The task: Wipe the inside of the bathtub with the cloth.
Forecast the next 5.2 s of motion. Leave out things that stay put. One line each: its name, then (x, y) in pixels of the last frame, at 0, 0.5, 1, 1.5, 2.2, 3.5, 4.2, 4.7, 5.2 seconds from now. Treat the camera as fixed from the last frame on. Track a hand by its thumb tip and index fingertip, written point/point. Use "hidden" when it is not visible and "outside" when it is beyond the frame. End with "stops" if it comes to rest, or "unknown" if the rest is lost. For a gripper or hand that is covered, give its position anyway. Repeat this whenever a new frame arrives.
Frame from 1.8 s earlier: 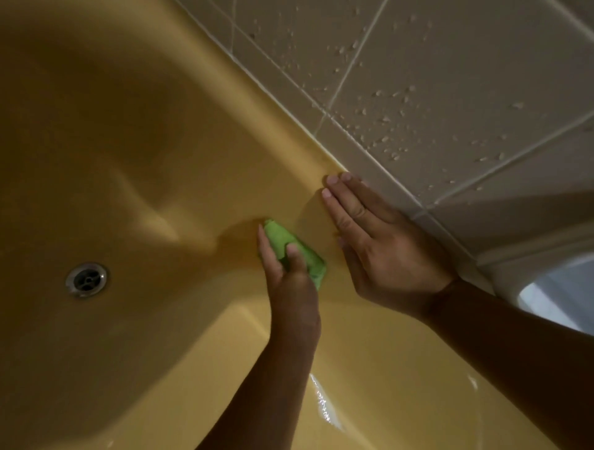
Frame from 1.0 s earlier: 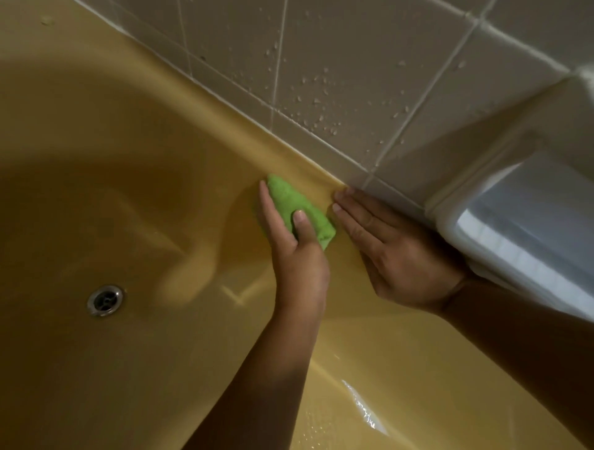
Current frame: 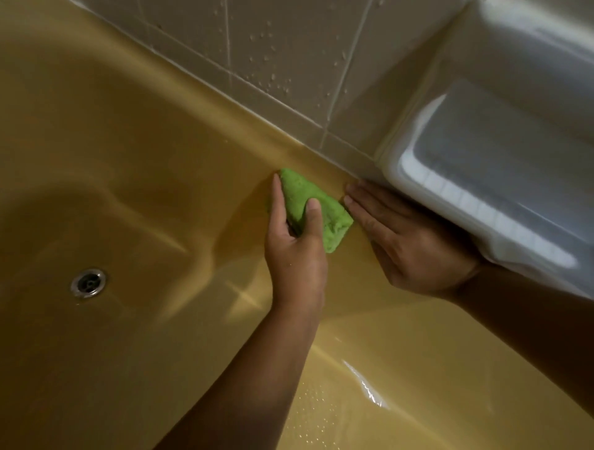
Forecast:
green cleaning cloth: (311, 210) (286, 286) (341, 238) (320, 293) (400, 266) (443, 299) (463, 349) (439, 363) (483, 374)
left hand: (310, 204)/(275, 177) (284, 280)/(259, 269) (330, 225)/(301, 201) (316, 288)/(296, 265) (405, 260)/(360, 227) (448, 304)/(415, 268) (467, 343)/(426, 304) (437, 366)/(405, 334) (480, 366)/(442, 337)
right hand: (378, 230)/(354, 191) (369, 230)/(356, 189) (405, 249)/(385, 209) (410, 257)/(391, 214) (456, 282)/(438, 242) (510, 318)/(495, 280) (546, 349)/(533, 308) (566, 363)/(560, 326) outside

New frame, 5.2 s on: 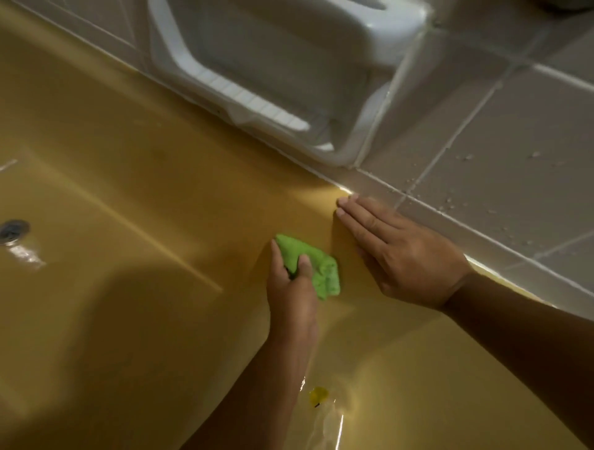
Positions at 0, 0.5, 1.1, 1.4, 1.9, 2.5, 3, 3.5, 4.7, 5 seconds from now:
green cleaning cloth: (308, 264) (317, 294) (379, 273) (382, 296) (358, 343) (422, 351) (460, 384) outside outside outside
left hand: (302, 256)/(275, 236) (317, 296)/(291, 270) (379, 269)/(339, 239) (385, 297)/(347, 266) (355, 339)/(327, 323) (425, 355)/(397, 321) (463, 380)/(425, 347) outside/(587, 388) outside outside
right hand: (363, 244)/(347, 205) (395, 264)/(381, 223) (453, 297)/(439, 256) (466, 303)/(453, 264) (466, 303)/(456, 265) (535, 346)/(525, 306) (575, 377)/(550, 324) outside outside outside

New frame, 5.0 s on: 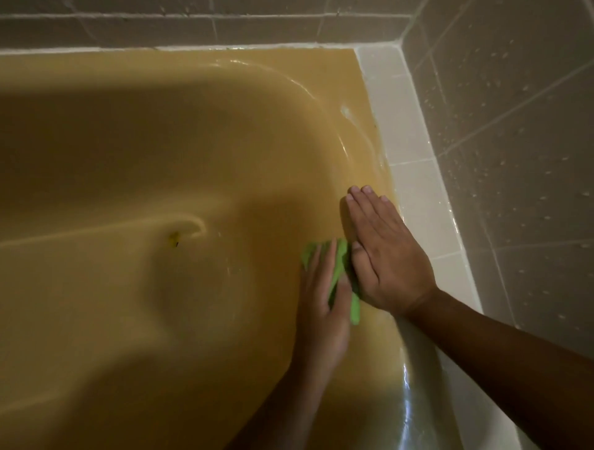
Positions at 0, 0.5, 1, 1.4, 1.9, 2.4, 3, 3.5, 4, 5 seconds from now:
green cleaning cloth: (334, 276) (334, 325) (320, 343) (288, 222) (273, 221) (263, 303) (265, 333) (264, 328) (208, 325) (25, 359)
left hand: (347, 274)/(337, 240) (340, 320)/(329, 286) (327, 336)/(312, 302) (286, 205)/(273, 191) (268, 204)/(259, 195) (255, 278)/(262, 290) (257, 309)/(265, 317) (266, 300)/(279, 303) (178, 301)/(207, 304) outside/(37, 270)
right hand: (358, 241)/(353, 197) (355, 254)/(348, 209) (345, 270)/(335, 217) (309, 272)/(303, 219) (295, 266)/(287, 224) (280, 268)/(274, 228) (281, 278)/(273, 241) (259, 329)/(256, 294) (212, 308)/(217, 292) outside/(36, 251)

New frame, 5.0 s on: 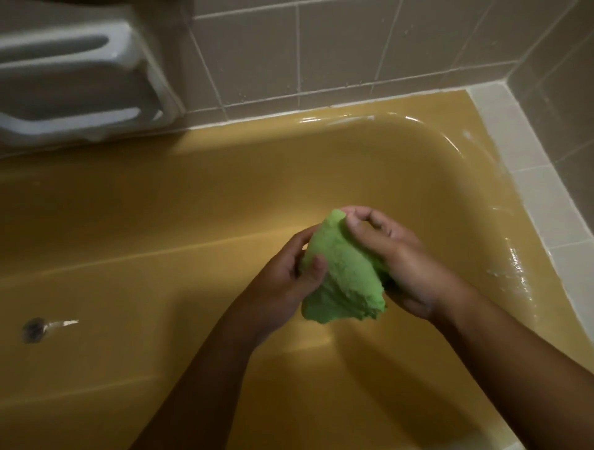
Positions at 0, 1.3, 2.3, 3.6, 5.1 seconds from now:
green cleaning cloth: (343, 269) (325, 296) (309, 243) (291, 271) (268, 291)
left hand: (322, 250)/(325, 229) (324, 304)/(314, 286) (292, 291)/(285, 274) (268, 301)/(259, 284) (237, 306)/(230, 289)
right hand: (351, 219)/(335, 216) (330, 297)/(334, 288) (299, 254)/(298, 235) (282, 284)/(279, 264) (260, 305)/(255, 284)

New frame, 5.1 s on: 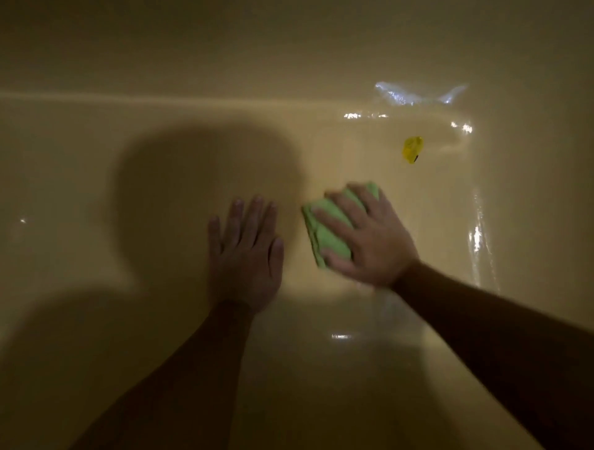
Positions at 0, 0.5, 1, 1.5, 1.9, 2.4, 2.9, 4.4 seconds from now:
green cleaning cloth: (342, 224) (319, 287) (317, 161) (297, 185) (283, 296) (276, 150) (256, 166) (206, 150)
left hand: (276, 239)/(265, 204) (268, 228)/(258, 194) (258, 228)/(247, 194) (245, 233)/(234, 198) (230, 246)/(218, 212) (221, 237)/(207, 202) (198, 241)/(187, 205) (154, 234)/(138, 197)
right hand: (321, 246)/(315, 205) (307, 317)/(292, 276) (287, 177)/(293, 135) (284, 208)/(275, 168) (269, 323)/(257, 279) (244, 166)/(251, 123) (234, 186)/(233, 144) (178, 166)/(184, 120)

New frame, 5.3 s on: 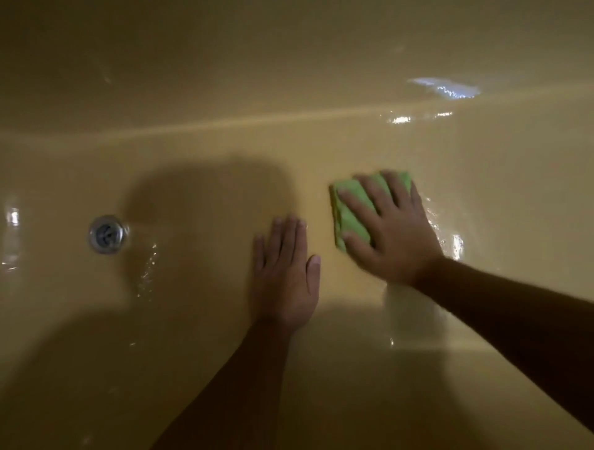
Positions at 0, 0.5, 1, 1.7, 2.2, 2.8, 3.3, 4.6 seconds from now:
green cleaning cloth: (371, 209) (351, 193) (332, 293) (308, 285) (293, 163) (280, 161) (255, 295) (198, 175)
left hand: (313, 258)/(296, 224) (288, 250)/(266, 215) (273, 255)/(253, 220) (253, 262)/(238, 228) (247, 249)/(234, 216) (236, 244)/(222, 210) (198, 274)/(182, 243) (170, 252)/(159, 221)
right hand: (347, 229)/(346, 185) (329, 216)/(326, 174) (319, 327)/(304, 279) (289, 315)/(283, 269) (268, 185)/(271, 142) (259, 183)/(259, 140) (238, 326)/(234, 279) (180, 200)/(179, 157)

